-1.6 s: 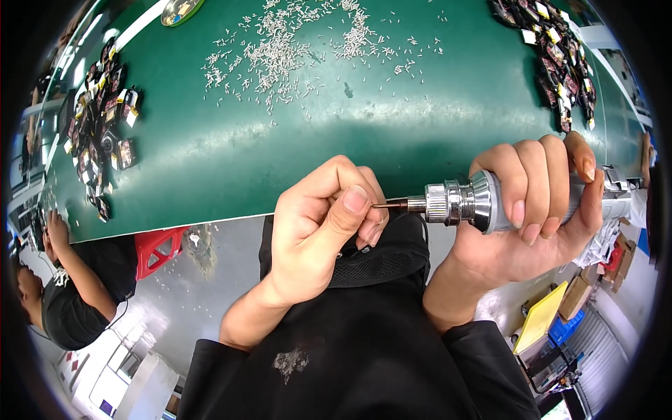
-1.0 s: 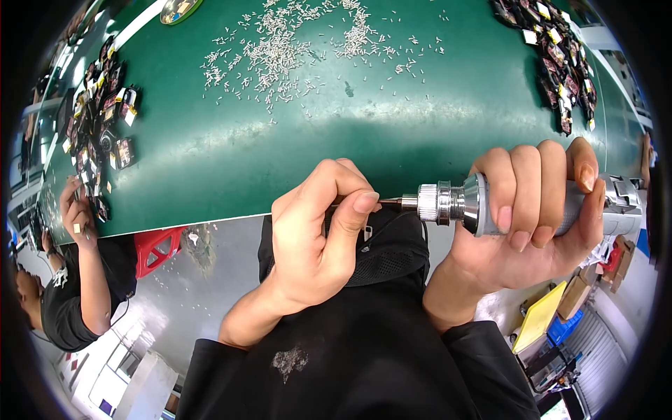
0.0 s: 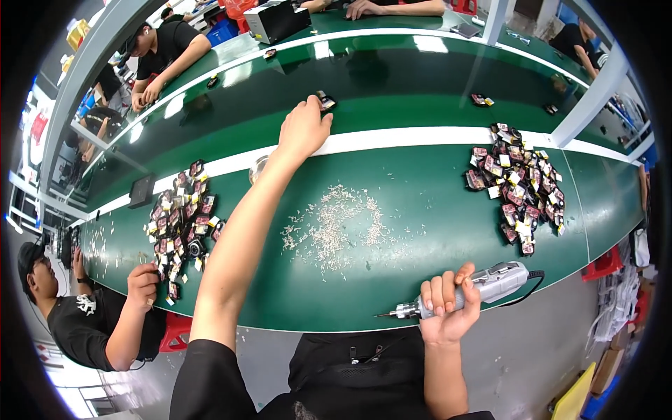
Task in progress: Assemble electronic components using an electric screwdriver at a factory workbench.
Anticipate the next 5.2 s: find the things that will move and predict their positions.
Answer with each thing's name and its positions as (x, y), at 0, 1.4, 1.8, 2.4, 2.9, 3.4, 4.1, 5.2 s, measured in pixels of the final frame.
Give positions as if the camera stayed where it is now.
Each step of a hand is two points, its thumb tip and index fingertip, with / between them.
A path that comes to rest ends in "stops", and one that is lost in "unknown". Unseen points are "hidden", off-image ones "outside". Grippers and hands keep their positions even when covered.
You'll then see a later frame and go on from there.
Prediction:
silver electric screwdriver: (462, 294) (433, 337) (453, 330) (450, 299) (441, 293) (475, 302) (457, 305) (441, 326)
small black and red electronic module: (324, 102) (394, 313) (393, 316) (398, 319) (397, 314) (216, 245) (227, 236) (227, 236)
tiny silver screw: (376, 316) hidden (377, 346) (392, 308) hidden hidden hidden hidden
left hand: (328, 118)/(316, 107) (378, 319)/(387, 306) (374, 331)/(387, 309) (376, 329)/(386, 310) (374, 333)/(388, 311) (222, 260)/(214, 235) (277, 255)/(275, 254) (359, 327)/(364, 334)
right hand: (470, 277)/(463, 282) (416, 330)/(414, 329) (472, 324)/(461, 325) (486, 273)/(462, 283) (431, 293)/(433, 294) (491, 290)/(485, 290) (471, 290)/(463, 294) (490, 309)/(478, 309)

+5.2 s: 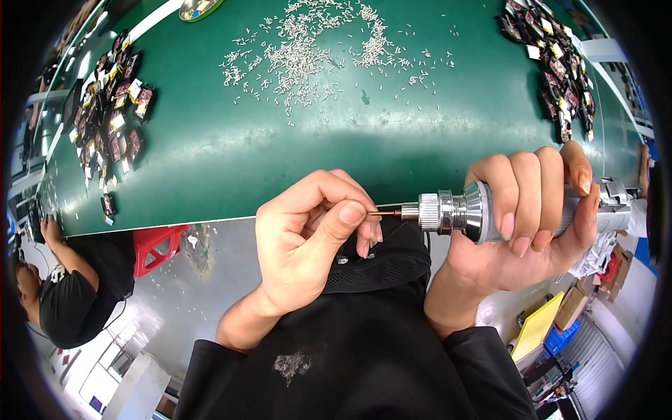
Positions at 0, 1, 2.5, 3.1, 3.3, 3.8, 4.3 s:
silver electric screwdriver: (514, 210) (515, 175) (470, 219) (485, 213) (553, 207) (528, 159) (532, 123)
small black and red electronic module: hidden outside (395, 166) (403, 172) (406, 178) (407, 178) (400, 176)
tiny silver screw: (371, 213) (382, 194) hidden hidden hidden (411, 162) hidden
left hand: (358, 203)/(364, 215) outside (370, 181)/(391, 149) (376, 208)/(382, 173) (367, 209)/(386, 169) (370, 209)/(393, 170) (369, 202)/(386, 161)
right hand: (601, 198)/(586, 192) (525, 153)/(515, 157) (446, 207)/(441, 201) (464, 207)/(454, 203) (600, 207)/(565, 191) (598, 139)/(556, 134) (521, 107)/(500, 125)

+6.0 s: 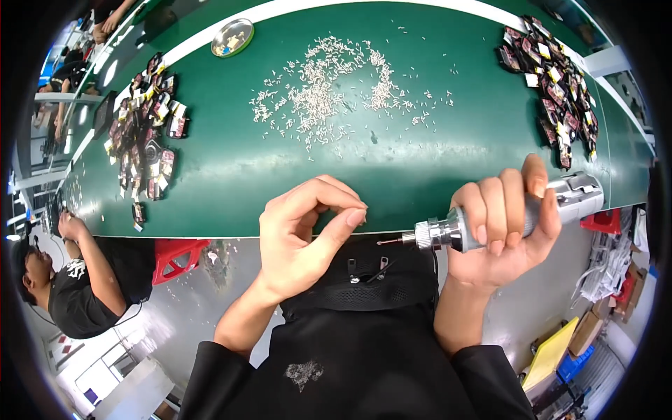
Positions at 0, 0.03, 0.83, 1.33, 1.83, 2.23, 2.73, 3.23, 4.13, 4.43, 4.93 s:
silver electric screwdriver: (504, 217) (507, 221) (506, 231) (513, 219) (510, 198) (504, 195) (516, 199) (492, 243) (462, 236) (525, 238) (500, 201)
small black and red electronic module: hidden hidden hidden hidden outside outside (441, 22) (387, 186) (400, 204) (399, 215) (398, 216)
tiny silver screw: hidden hidden (382, 235) (398, 229) (395, 214) (395, 218) (404, 225) (378, 274) hidden hidden (399, 206)
left hand: (350, 206)/(351, 206) (359, 215)/(359, 215) (376, 232)/(377, 234) (386, 225)/(387, 226) outside/(344, 1) outside (409, 35)/(439, 16) (361, 212)/(379, 191) (376, 230)/(384, 202) (364, 243)/(381, 207) (363, 243)/(386, 207)
right hand: (547, 191)/(533, 192) (557, 195)/(543, 195) (579, 211)/(565, 206) (568, 196)/(552, 193) (521, 177)/(511, 180) (501, 182)/(496, 183) (520, 185)/(512, 186) (508, 233)/(499, 235) (433, 232)/(423, 232) (584, 233)/(547, 228) (558, 172)/(518, 182)

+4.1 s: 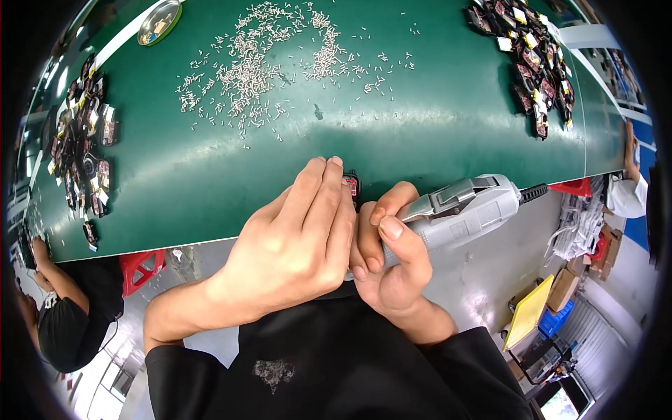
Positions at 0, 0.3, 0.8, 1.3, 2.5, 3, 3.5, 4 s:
silver electric screwdriver: (430, 220) (515, 230) (481, 183) (479, 166) (462, 180) (463, 180) (458, 176) (462, 182)
left hand: (328, 219)/(333, 186) (316, 235)/(330, 192) (314, 235)/(336, 191) (322, 228)/(338, 193) (161, 76)/(161, 66) (112, 95)/(116, 87) (129, 125)/(128, 109) (147, 127)/(146, 134)
right hand: (396, 219)/(383, 218) (588, 227)/(543, 219) (557, 149)/(506, 161) (458, 187)/(442, 169) (484, 153)/(473, 157) (483, 150)/(473, 155) (485, 149)/(475, 152) (488, 154)/(477, 159)

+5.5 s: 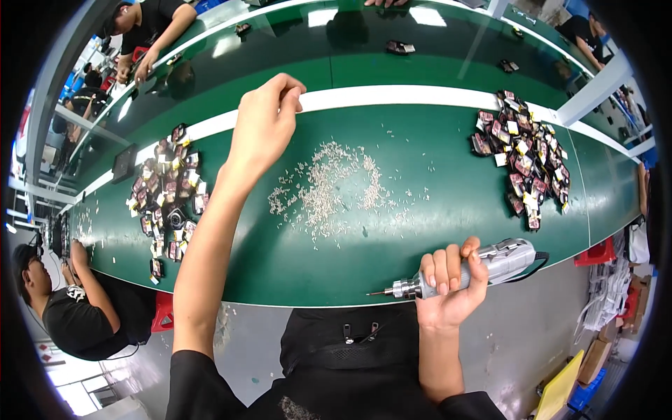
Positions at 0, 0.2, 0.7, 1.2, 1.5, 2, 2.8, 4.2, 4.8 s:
silver electric screwdriver: (462, 271) (464, 271) (465, 269) (471, 292) (446, 309) (437, 304) hidden (451, 270) (452, 271)
small black and red electronic module: (399, 47) (399, 47) (388, 43) (392, 256) (388, 278) (390, 279) (392, 286) hidden hidden
tiny silver screw: (369, 294) (368, 293) (367, 294) (378, 325) (359, 339) hidden hidden hidden hidden
left hand: (297, 91)/(298, 93) (327, 62)/(317, 50) (381, 52)/(380, 40) (357, 269)/(386, 245) (368, 289)/(389, 266) (368, 293)/(378, 272) (366, 299)/(379, 278) (240, 207)/(241, 189) (262, 197)/(263, 191)
right hand: (480, 252)/(472, 256) (469, 255)/(463, 257) (459, 260)/(454, 261) (474, 287)/(470, 288) (447, 305)/(441, 305) (418, 297)/(413, 295) unknown

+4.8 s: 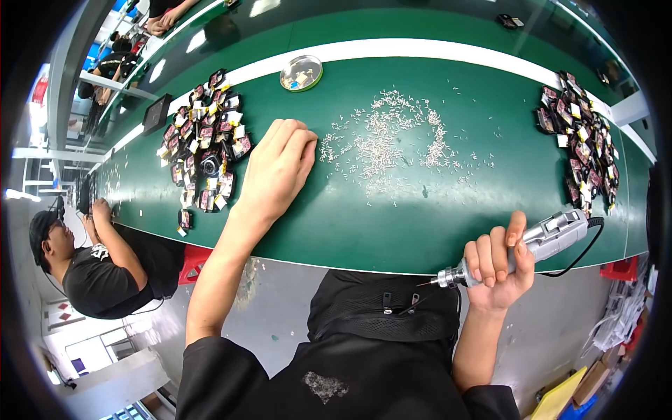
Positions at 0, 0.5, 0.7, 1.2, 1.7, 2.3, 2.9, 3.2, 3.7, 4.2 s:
silver electric screwdriver: (511, 250) (518, 260) (523, 275) (520, 274) (531, 265) (539, 247) (541, 243) (535, 264) (488, 286) (506, 285)
small black and red electronic module: hidden hidden hidden hidden hidden (477, 4) (462, 13) (467, 208) (438, 237) (446, 254)
tiny silver screw: hidden hidden hidden (419, 275) (430, 268) (447, 259) (451, 253) (444, 286) hidden hidden
left hand: (310, 146)/(312, 138) (378, 234)/(373, 239) (402, 258)/(406, 271) (414, 266)/(415, 280) (415, 247)/(422, 248) (453, 21)/(449, 13) (451, 21)/(458, 10) (420, 212)/(459, 187) (408, 245)/(432, 226) (416, 268)/(438, 244)
right hand: (522, 239)/(515, 241) (544, 240)/(535, 242) (571, 254)/(562, 252) (570, 257)/(559, 254) (574, 249)/(563, 245) (554, 233)/(545, 233) (551, 231)/(540, 232) (552, 250)/(544, 252) (481, 280)/(476, 280) (504, 278)/(494, 275)

